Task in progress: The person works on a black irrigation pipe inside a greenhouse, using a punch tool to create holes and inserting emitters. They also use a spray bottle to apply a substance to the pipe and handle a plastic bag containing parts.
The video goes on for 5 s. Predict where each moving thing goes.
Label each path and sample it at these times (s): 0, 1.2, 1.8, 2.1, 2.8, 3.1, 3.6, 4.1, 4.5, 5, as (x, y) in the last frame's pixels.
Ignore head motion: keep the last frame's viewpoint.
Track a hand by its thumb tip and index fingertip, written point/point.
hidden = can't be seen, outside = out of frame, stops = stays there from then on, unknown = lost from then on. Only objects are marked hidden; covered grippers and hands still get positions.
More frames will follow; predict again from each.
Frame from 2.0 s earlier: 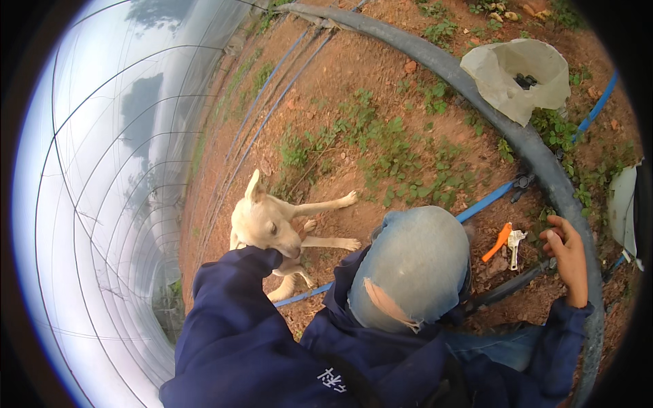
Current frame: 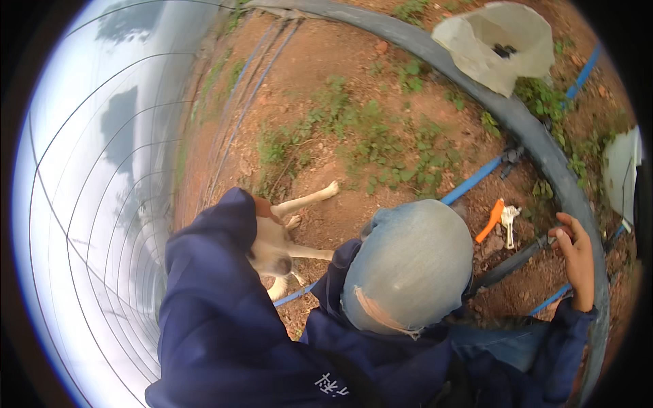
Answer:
blue drip hose: (551, 300) (551, 300) (551, 300) (551, 300) (552, 297) (556, 296) (551, 298) (560, 291) stops
left hand: (282, 226)/(279, 214) (376, 144)/(367, 141) (541, 280)/(539, 277) (539, 274)/(533, 276) (545, 274)/(539, 276) (546, 271)/(541, 274) (543, 273)/(537, 274) (557, 256)/(552, 251) (575, 234)/(572, 249) (576, 234)/(574, 249)
right hand: (562, 229)/(560, 215) (583, 233)/(579, 241) (554, 309)/(553, 310) (556, 303)/(554, 295) (563, 286)/(560, 281) (562, 287)/(559, 285) (564, 289)/(559, 284) (567, 292)/(572, 288) (567, 295)/(568, 294) (567, 273)/(568, 283)

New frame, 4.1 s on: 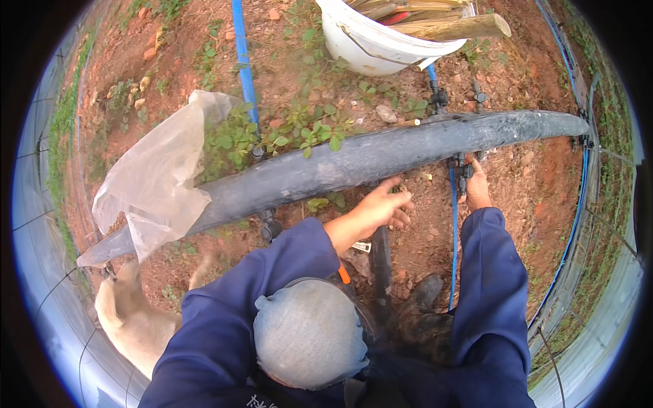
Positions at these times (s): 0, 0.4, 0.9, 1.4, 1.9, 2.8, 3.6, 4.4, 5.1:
blue drip hose: (453, 184) (453, 188) (452, 178) (450, 170) (445, 173) (436, 180) (447, 171) hidden hidden
left hand: (409, 193)/(404, 186) (393, 171)/(411, 171) (394, 173)/(412, 171) (393, 172)/(412, 176) (390, 177)/(411, 185) (391, 178)/(407, 186) (395, 177)/(407, 182) (255, 246)/(259, 245) (276, 218)/(271, 209)
right hand: (461, 163)/(461, 153) (464, 165)/(464, 161) (441, 156)/(452, 156) (443, 165)/(452, 161) (436, 141)/(446, 143) (440, 135)/(449, 135) (437, 170)/(450, 168) (449, 162)/(455, 158) (450, 162)/(452, 168)

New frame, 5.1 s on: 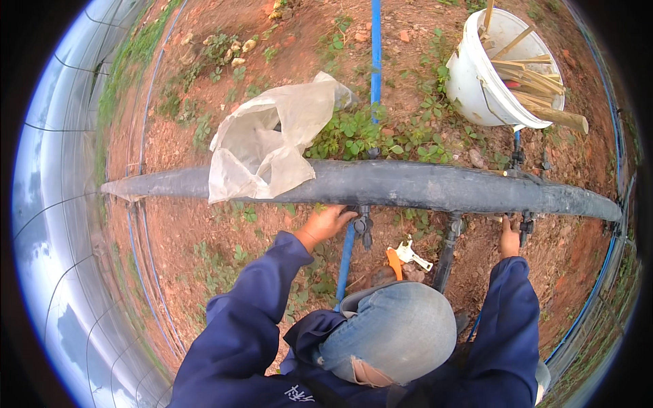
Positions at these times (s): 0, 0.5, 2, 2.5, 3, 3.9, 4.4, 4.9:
blue drip hose: hidden hidden hidden (497, 228) (493, 229) (490, 235) (503, 249) (502, 254)
left hand: (354, 216)/(350, 206) (344, 211)/(350, 195) (356, 205)/(349, 199) (346, 237)/(338, 216) (479, 219)/(503, 195) (493, 241)/(498, 233) (508, 233)/(510, 231) (513, 224)/(515, 227)
right hand: (506, 216)/(503, 222) (502, 220)/(499, 228) (495, 217)/(491, 228) (505, 217)/(492, 224) (503, 226)/(501, 223) (494, 231)/(496, 225) (495, 251)/(500, 250) (495, 257)/(497, 262)

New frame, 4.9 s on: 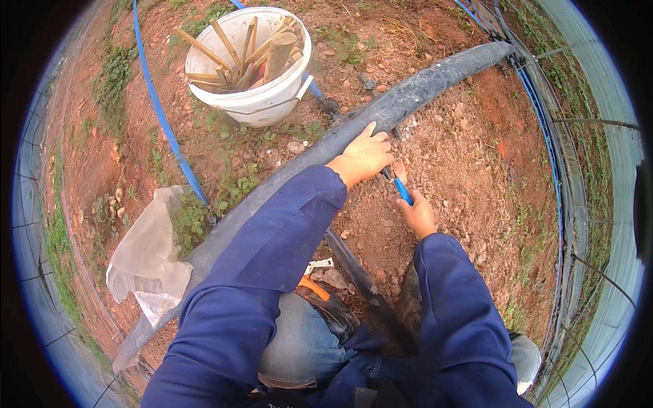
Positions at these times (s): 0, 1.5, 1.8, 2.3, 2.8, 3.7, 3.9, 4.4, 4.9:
blue drip hose: (403, 191) (397, 184) (391, 179) stops
right hand: (397, 200)/(406, 199) (393, 191)/(398, 188) (388, 185)/(394, 179) (383, 181)/(387, 180) (385, 182)/(387, 183) (384, 181)/(384, 183) (384, 181)/(385, 183) (385, 181)/(386, 179) (385, 183)/(385, 178)

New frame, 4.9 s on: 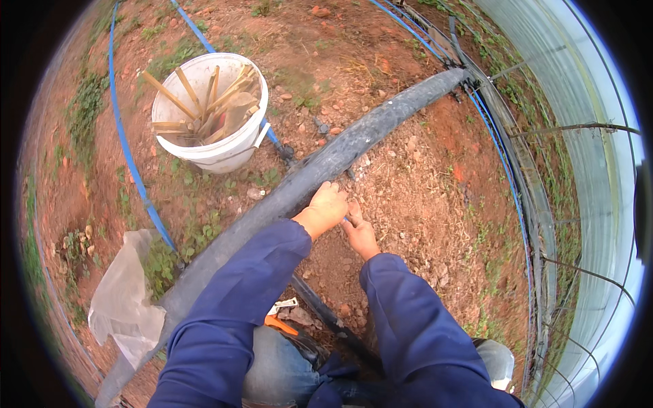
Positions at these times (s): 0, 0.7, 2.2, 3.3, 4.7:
blue drip hose: (347, 219) (344, 219) (344, 214) (366, 233) (366, 233)
left hand: (335, 213)/(338, 209) (338, 211)/(341, 208) (333, 205)/(339, 201) (327, 196)/(326, 178) (234, 321)/(231, 321)
right hand: (342, 222)/(342, 217) (344, 218)/(342, 216) (335, 217)/(338, 215) (351, 196)/(351, 200) (267, 278)/(264, 270)

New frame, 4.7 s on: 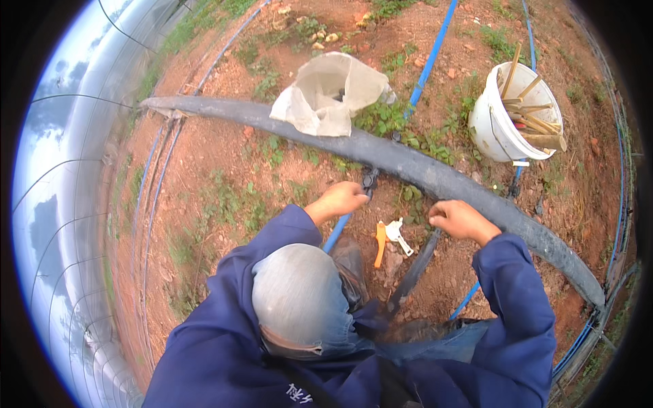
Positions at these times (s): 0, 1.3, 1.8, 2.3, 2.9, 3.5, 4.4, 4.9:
blue drip hose: (340, 224) (375, 196) (367, 202) (366, 204) (368, 203) (368, 201) (365, 212) (365, 213)
left hand: (366, 204)/(360, 201) (378, 194)/(379, 197) (372, 200)/(372, 213) (373, 199)/(374, 209) (372, 200)/(373, 213) stops
right hand: (433, 219)/(433, 214) (384, 191)/(382, 194) (376, 194)/(375, 200) (373, 192)/(375, 199) (375, 195)/(378, 200) (375, 190)/(377, 193) stops

